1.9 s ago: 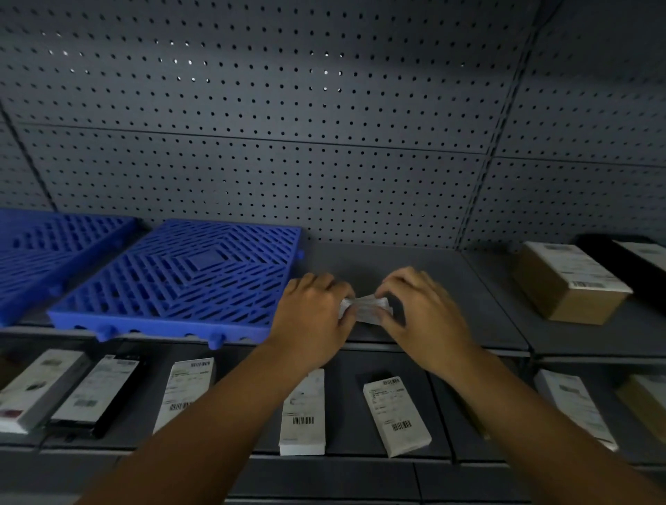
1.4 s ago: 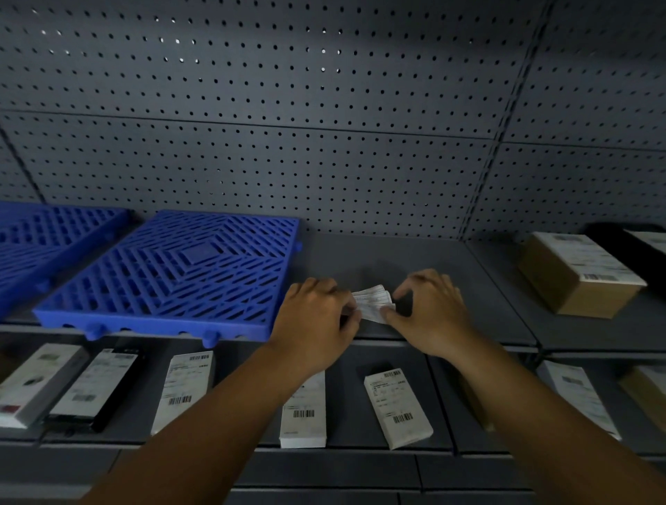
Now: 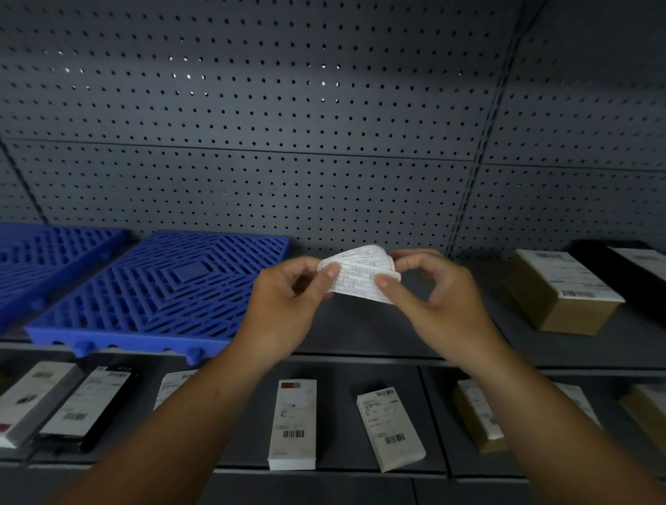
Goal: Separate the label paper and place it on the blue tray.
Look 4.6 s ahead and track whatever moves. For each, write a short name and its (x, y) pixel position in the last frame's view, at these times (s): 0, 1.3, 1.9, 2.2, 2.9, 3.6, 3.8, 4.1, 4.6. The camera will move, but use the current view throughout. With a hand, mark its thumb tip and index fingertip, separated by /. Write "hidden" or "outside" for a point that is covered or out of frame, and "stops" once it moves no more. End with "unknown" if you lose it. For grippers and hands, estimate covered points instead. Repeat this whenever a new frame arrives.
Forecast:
white label paper: (360, 274) (197, 258) (18, 241) (32, 248) outside outside outside outside outside
white label paper: hidden (221, 269) (179, 315) (179, 316) (184, 316) stops
left hand: (332, 268)/(339, 275) (154, 255)/(169, 251) outside/(9, 237) outside/(21, 241) outside outside outside outside outside
right hand: (382, 281)/(388, 281) (230, 281)/(228, 289) (176, 320)/(176, 325) (171, 320)/(183, 305) outside outside outside outside outside

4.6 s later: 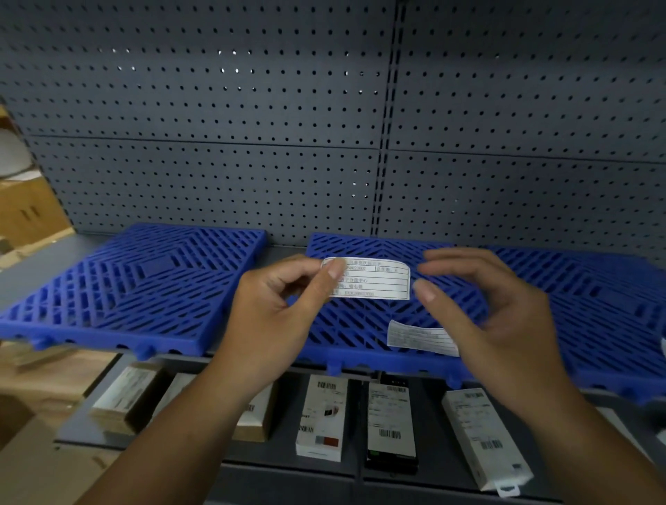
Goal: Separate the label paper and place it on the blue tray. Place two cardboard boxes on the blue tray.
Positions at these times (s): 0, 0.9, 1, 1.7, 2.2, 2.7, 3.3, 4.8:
white label paper: (368, 279) (61, 277) (73, 293) (89, 316) stops
left hand: (334, 270)/(350, 273) (33, 264)/(52, 278) (46, 279)/(58, 292) (42, 285)/(71, 262) (235, 330)/(264, 293) outside outside outside
right hand: (428, 292)/(424, 277) (74, 272)/(83, 280) (89, 285)/(93, 292) (88, 290)/(109, 285) (289, 333)/(316, 313) outside outside outside

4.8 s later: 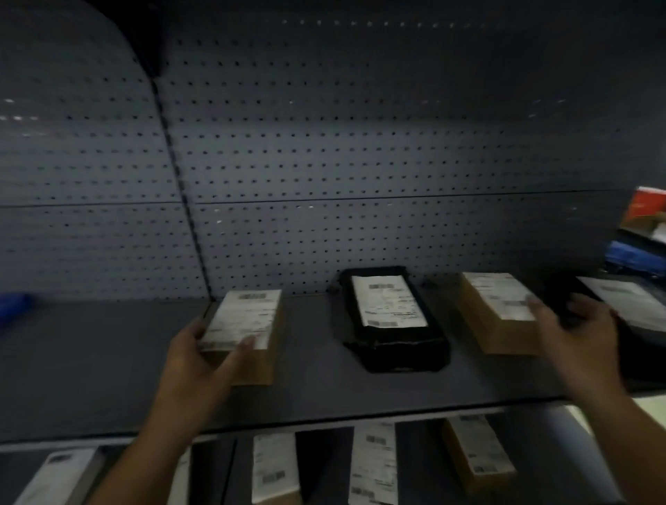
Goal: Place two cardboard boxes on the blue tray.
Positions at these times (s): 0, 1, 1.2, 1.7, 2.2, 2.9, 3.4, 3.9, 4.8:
large labeled cardboard box: (243, 333) (260, 323) (249, 320) (176, 314) outside outside outside outside outside
large labeled cardboard box: (501, 310) (507, 306) (512, 305) (396, 284) (112, 322) outside outside outside outside
left hand: (252, 339)/(221, 320) (269, 327)/(250, 313) (255, 324)/(237, 312) (154, 342)/(132, 317) outside outside outside outside outside
right hand: (531, 300)/(569, 300) (510, 302)/(522, 297) (516, 304)/(531, 296) (404, 290)/(408, 282) (104, 332)/(148, 309) outside outside outside outside

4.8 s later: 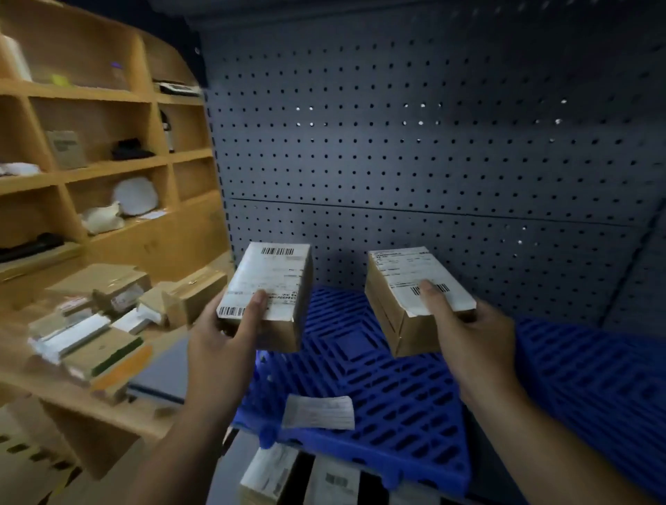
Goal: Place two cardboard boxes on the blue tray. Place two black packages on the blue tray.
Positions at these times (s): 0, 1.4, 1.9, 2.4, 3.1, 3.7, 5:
large labeled cardboard box: (268, 293) (285, 318) (304, 323) stops
large labeled cardboard box: (416, 298) (402, 339) stops
left hand: (254, 296)/(248, 287) (275, 311)/(266, 305) (256, 296)/(249, 280) (578, 403)/(550, 349) unknown
right hand: (425, 289)/(428, 293) (395, 319)/(422, 340) (398, 316)/(451, 326) (646, 449)/outside unknown

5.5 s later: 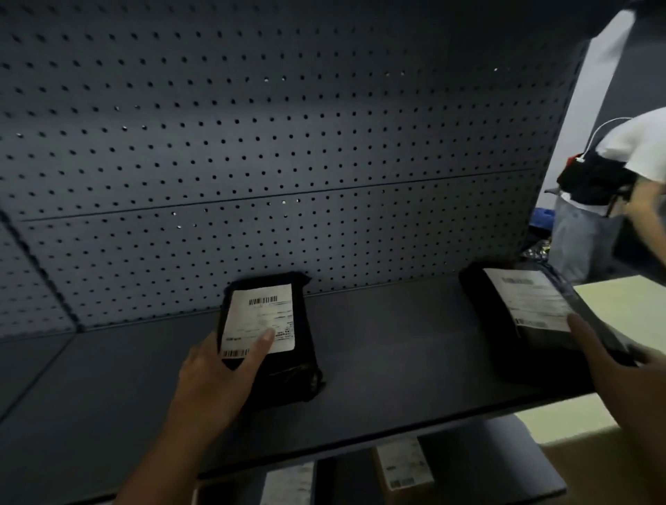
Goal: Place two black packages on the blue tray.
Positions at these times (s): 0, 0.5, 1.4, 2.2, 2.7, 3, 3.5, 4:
black package with white label: (267, 336) (281, 336) (282, 329) outside outside outside outside outside
black package with white label: (516, 320) (522, 322) (442, 325) (136, 371) outside outside outside outside
left hand: (275, 332)/(243, 333) (288, 347)/(261, 335) (256, 343)/(246, 339) unknown

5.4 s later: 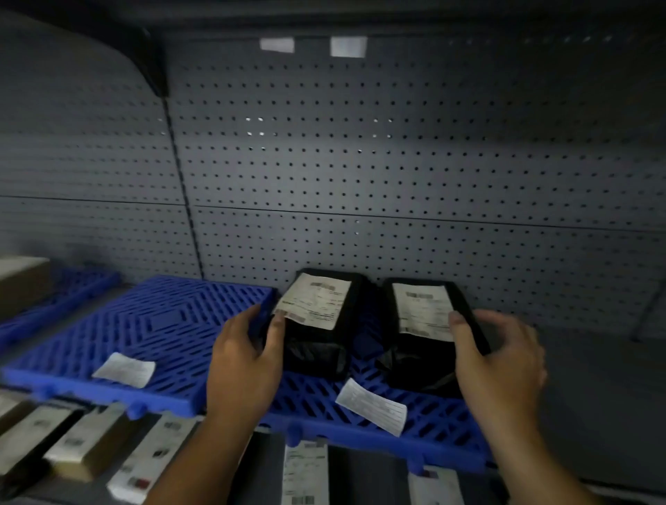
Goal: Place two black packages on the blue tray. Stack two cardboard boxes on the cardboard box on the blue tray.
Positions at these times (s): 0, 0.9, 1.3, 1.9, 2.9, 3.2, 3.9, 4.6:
small labeled cardboard box: (88, 441) (88, 441) (88, 441) (88, 441) (88, 441) (92, 438) (57, 432) outside
left hand: (277, 316)/(261, 303) outside outside outside outside outside outside outside
right hand: (450, 315)/(467, 313) (129, 379)/(155, 347) outside outside (56, 441)/(96, 437) (67, 444)/(99, 463) (40, 445)/(47, 451) outside

